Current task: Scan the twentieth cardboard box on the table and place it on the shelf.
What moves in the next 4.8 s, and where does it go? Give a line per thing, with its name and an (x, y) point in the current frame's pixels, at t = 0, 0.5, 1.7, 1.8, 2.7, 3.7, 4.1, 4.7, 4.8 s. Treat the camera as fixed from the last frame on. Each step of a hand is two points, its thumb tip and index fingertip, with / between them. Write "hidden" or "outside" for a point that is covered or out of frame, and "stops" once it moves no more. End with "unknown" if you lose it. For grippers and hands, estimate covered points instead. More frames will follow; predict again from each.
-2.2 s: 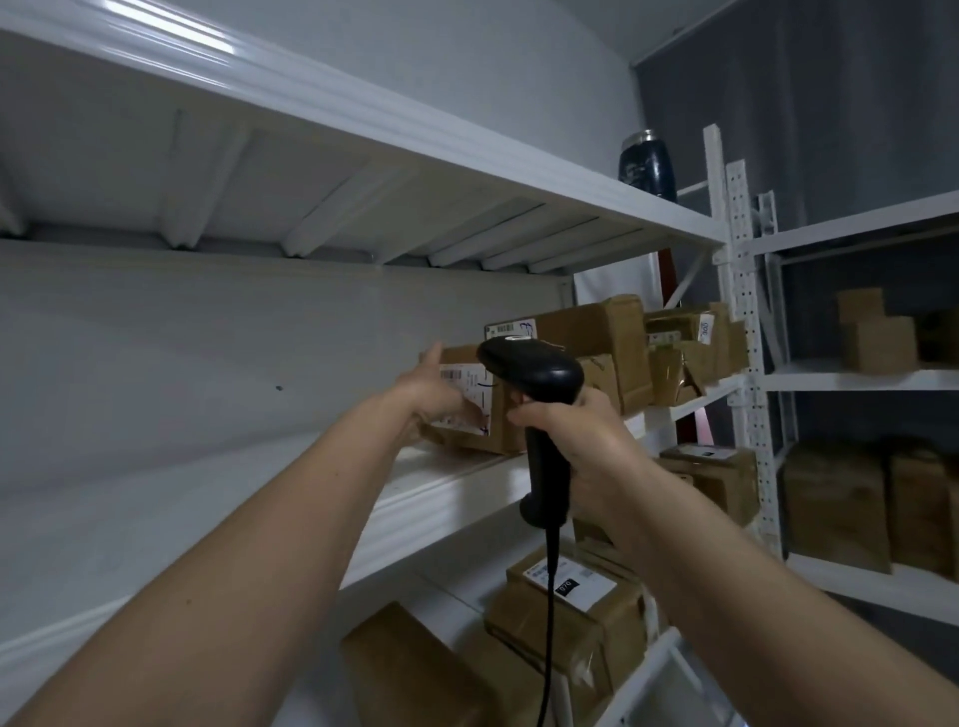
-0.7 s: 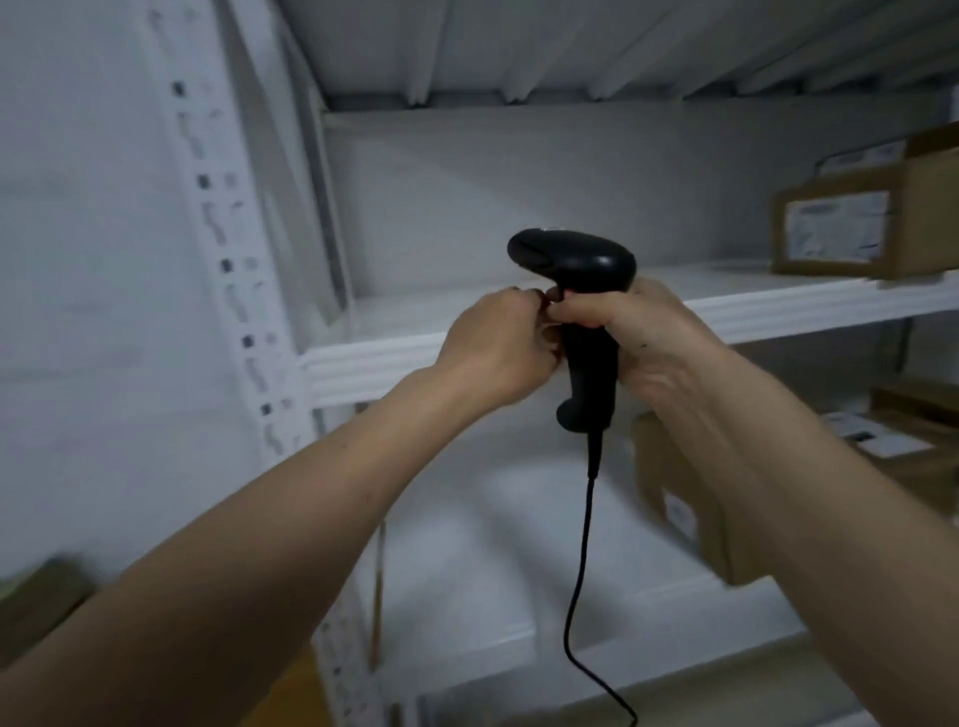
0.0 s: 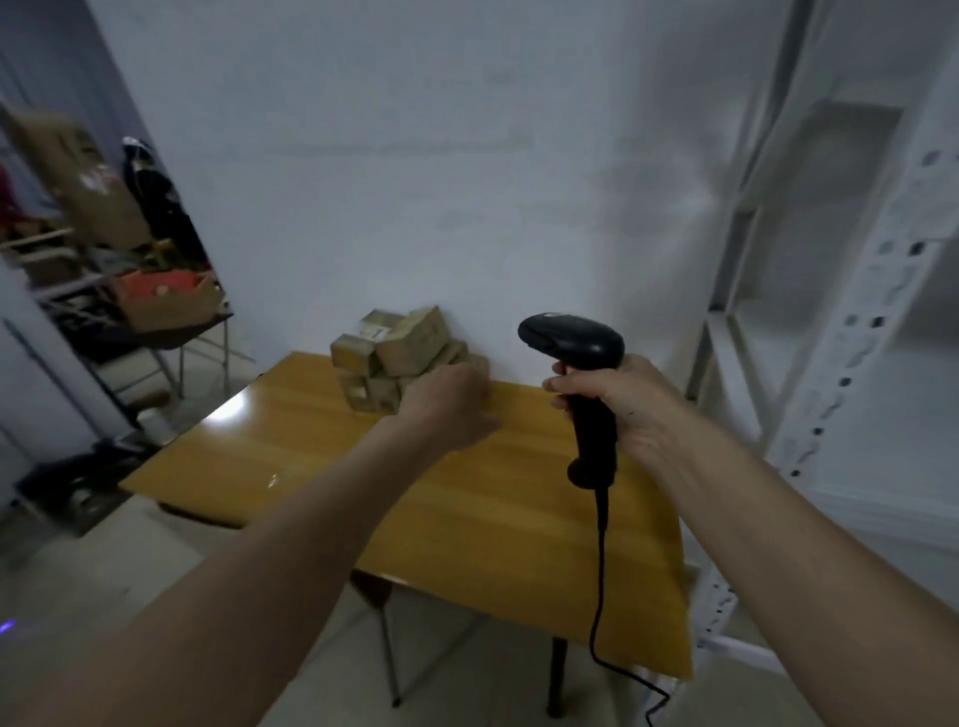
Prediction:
black barcode scanner: (587, 378) (485, 360) (459, 350) (459, 350) (525, 429) (532, 455) (545, 454) (568, 462) (565, 464)
small cardboard box with red-marked label: (412, 340) (412, 340) (413, 330) (413, 331) (496, 449) (516, 470) (532, 473) (533, 463) (526, 474)
left hand: (494, 412)/(483, 402) (424, 391)/(415, 384) (418, 349)/(386, 338) (416, 349)/(380, 337) (481, 484)/(475, 447) (501, 481)/(501, 490) (519, 479)/(509, 496) (505, 487)/(508, 442) (499, 500)/(501, 456)
right hand: (547, 389)/(553, 376) (458, 367)/(464, 362) (439, 350)/(446, 350) (438, 352)/(445, 351) (507, 431)/(511, 428) (511, 457)/(519, 455) (527, 460)/(536, 456) (547, 459)/(555, 462) (545, 460)/(552, 464)

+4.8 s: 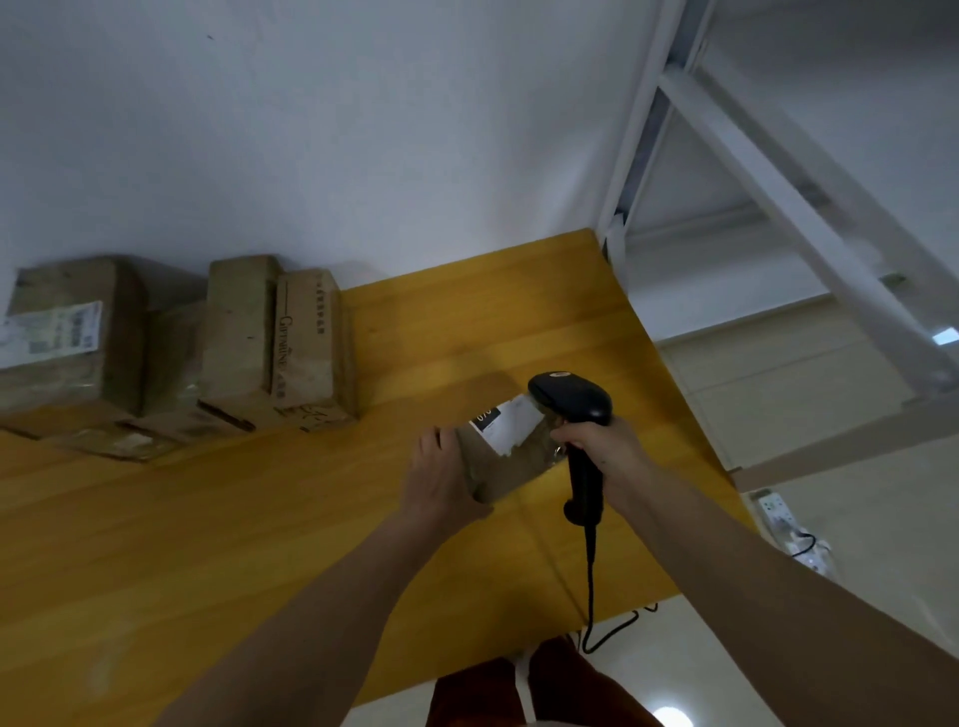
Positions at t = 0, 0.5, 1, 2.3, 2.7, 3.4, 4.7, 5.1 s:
black barcode scanner: (580, 429) (564, 410) (565, 389) (565, 408) (801, 547) hidden hidden hidden
small cardboard box with red-marked label: (506, 445) (507, 463) (469, 375) (488, 398) (643, 515) outside hidden hidden
left hand: (493, 505)/(455, 435) (508, 471)/(471, 467) (449, 440)/(399, 351) (474, 447)/(441, 342) (614, 548)/(602, 436) outside unknown
right hand: (548, 437)/(558, 434) (532, 417)/(542, 410) (524, 399)/(537, 391) (542, 432)/(541, 416) (750, 562)/(764, 559) unknown

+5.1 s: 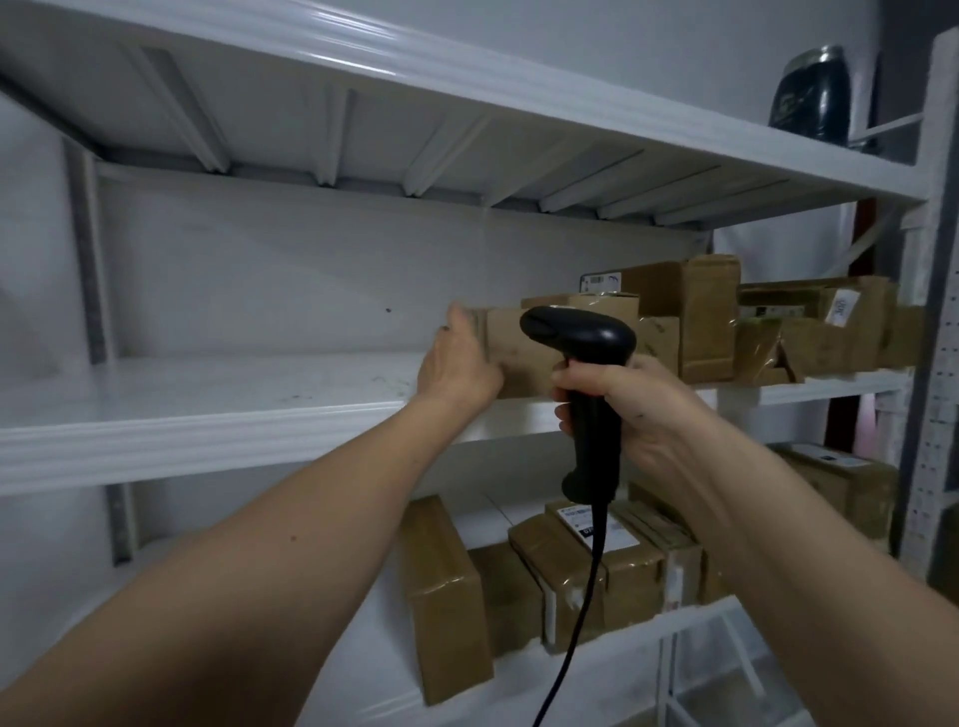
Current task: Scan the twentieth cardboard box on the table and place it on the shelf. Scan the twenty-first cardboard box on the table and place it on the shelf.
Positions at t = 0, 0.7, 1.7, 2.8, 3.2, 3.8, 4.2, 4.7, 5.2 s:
black barcode scanner: (590, 378) outside outside outside outside outside outside outside outside
left hand: (494, 365)/(464, 310) outside outside outside outside outside outside outside outside
right hand: (553, 383)/(555, 372) outside outside outside outside outside outside outside outside

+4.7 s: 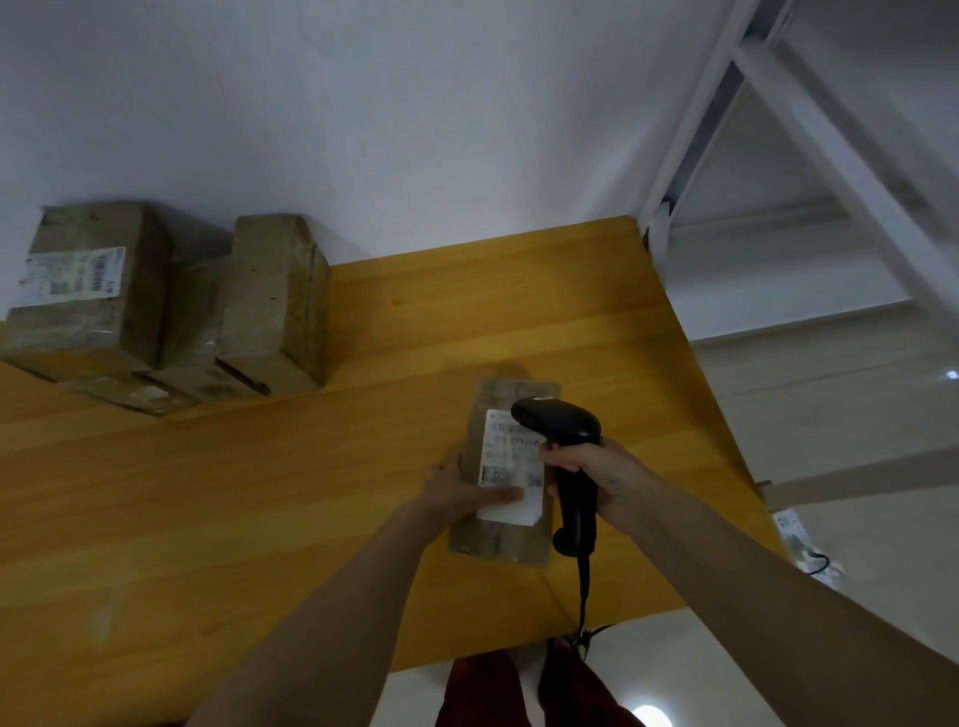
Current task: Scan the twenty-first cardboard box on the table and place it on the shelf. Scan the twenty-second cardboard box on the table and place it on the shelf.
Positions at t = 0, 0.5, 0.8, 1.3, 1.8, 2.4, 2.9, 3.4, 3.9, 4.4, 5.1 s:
black barcode scanner: (569, 453) (573, 375) (572, 376) (628, 390) outside hidden hidden outside outside outside outside
narrow cardboard box with printed lettering: (506, 469) (462, 342) (433, 283) (486, 301) (817, 720) outside outside outside outside hidden hidden
left hand: (524, 489)/(480, 455) (487, 400)/(438, 351) (470, 344)/(405, 284) (509, 362)/(450, 297) (875, 655)/(736, 582) outside outside outside outside outside outside
right hand: (532, 466)/(550, 465) (534, 402)/(543, 400) (533, 408)/(532, 408) (581, 424)/(584, 417) outside outside unknown

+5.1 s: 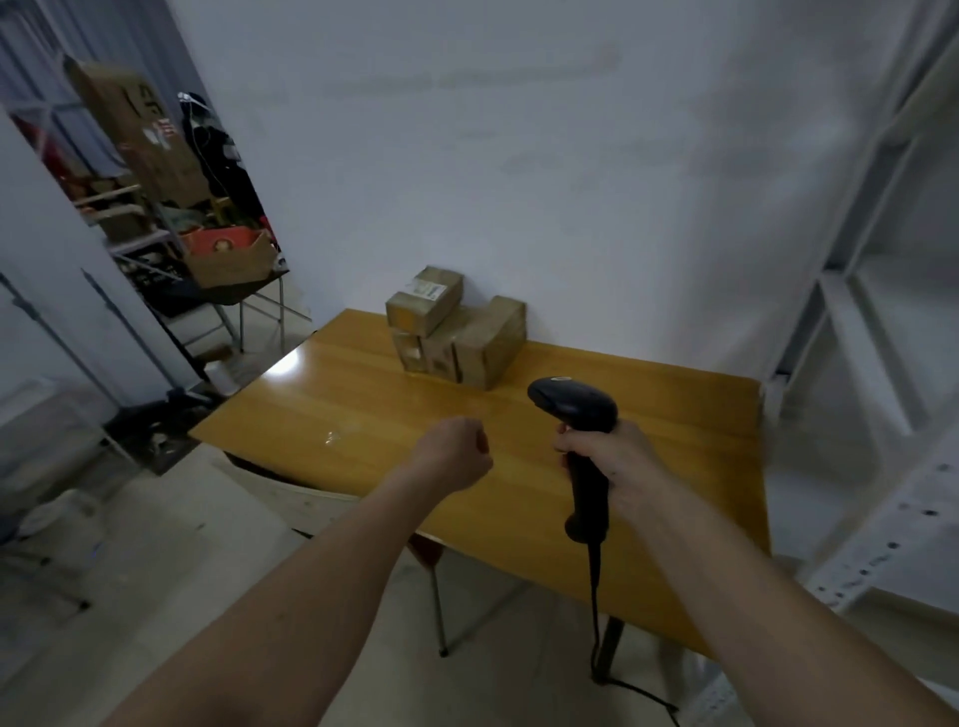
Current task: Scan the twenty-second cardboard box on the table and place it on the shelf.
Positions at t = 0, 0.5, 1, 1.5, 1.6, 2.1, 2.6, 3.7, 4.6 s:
black barcode scanner: (583, 438) (521, 369) (533, 345) (551, 363) (555, 365) (574, 386) (567, 402) (567, 318) (670, 420)
cardboard box with 070 label and handwriting: (491, 340) (491, 340) (491, 340) (493, 332) (496, 336) (539, 398) (546, 414) (544, 317) (615, 446)
left hand: (485, 452)/(482, 449) (458, 402)/(442, 377) (483, 365)/(458, 335) (494, 352)/(464, 332) (496, 359)/(468, 334) (519, 446)/(536, 404) (540, 385)/(525, 400) (534, 333)/(533, 313) (589, 452)/(623, 428)
right hand: (550, 449)/(554, 441) (494, 374)/(498, 372) (511, 347)/(515, 349) (530, 362)/(535, 363) (534, 363)/(539, 365) (552, 382)/(560, 386) (549, 396)/(552, 399) (547, 323)/(548, 317) (638, 414)/(651, 415)

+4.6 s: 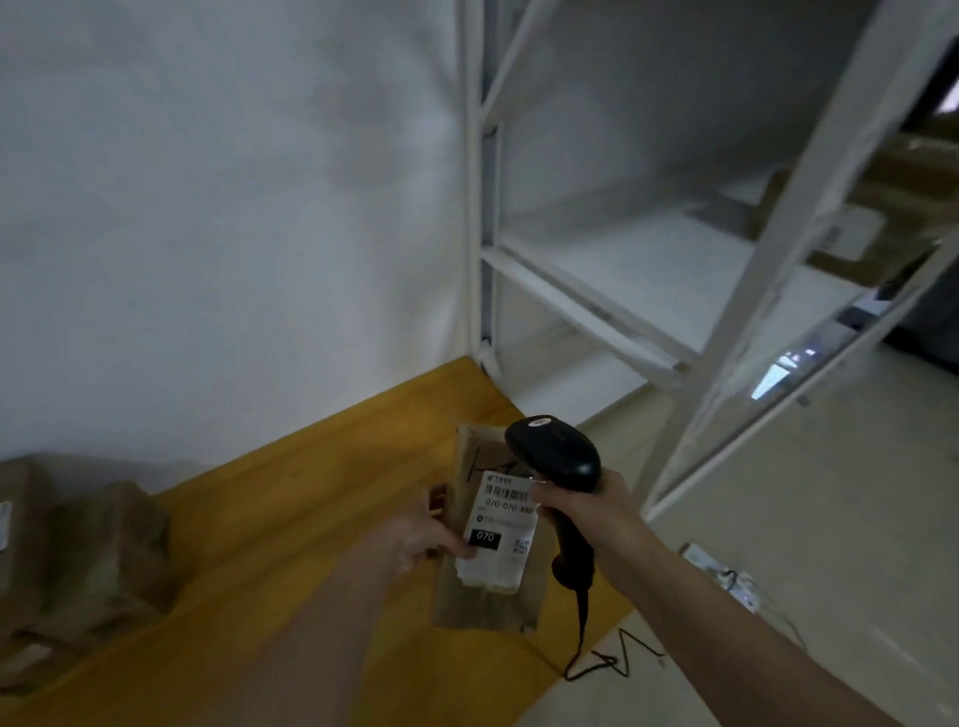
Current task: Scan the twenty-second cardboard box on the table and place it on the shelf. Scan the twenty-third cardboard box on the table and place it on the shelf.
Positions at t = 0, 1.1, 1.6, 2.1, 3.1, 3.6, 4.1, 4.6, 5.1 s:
black barcode scanner: (562, 477) outside outside outside outside (861, 373) (556, 549) (305, 488) (168, 523)
cardboard box with 070 label and handwriting: (496, 529) outside outside outside outside hidden hidden hidden hidden
taped cardboard box with yellowish label: (18, 540) (18, 540) (18, 540) (18, 540) (18, 540) (18, 540) (18, 540) (18, 540) outside
left hand: (478, 560)/(464, 495) outside outside outside outside (737, 529)/(677, 538) outside/(353, 710) (188, 623)/(59, 639) (81, 597)/outside
right hand: (530, 494)/(537, 484) outside outside outside outside (854, 421)/(822, 399) (528, 617)/(519, 588) (259, 537)/(263, 520) (111, 565)/(124, 546)

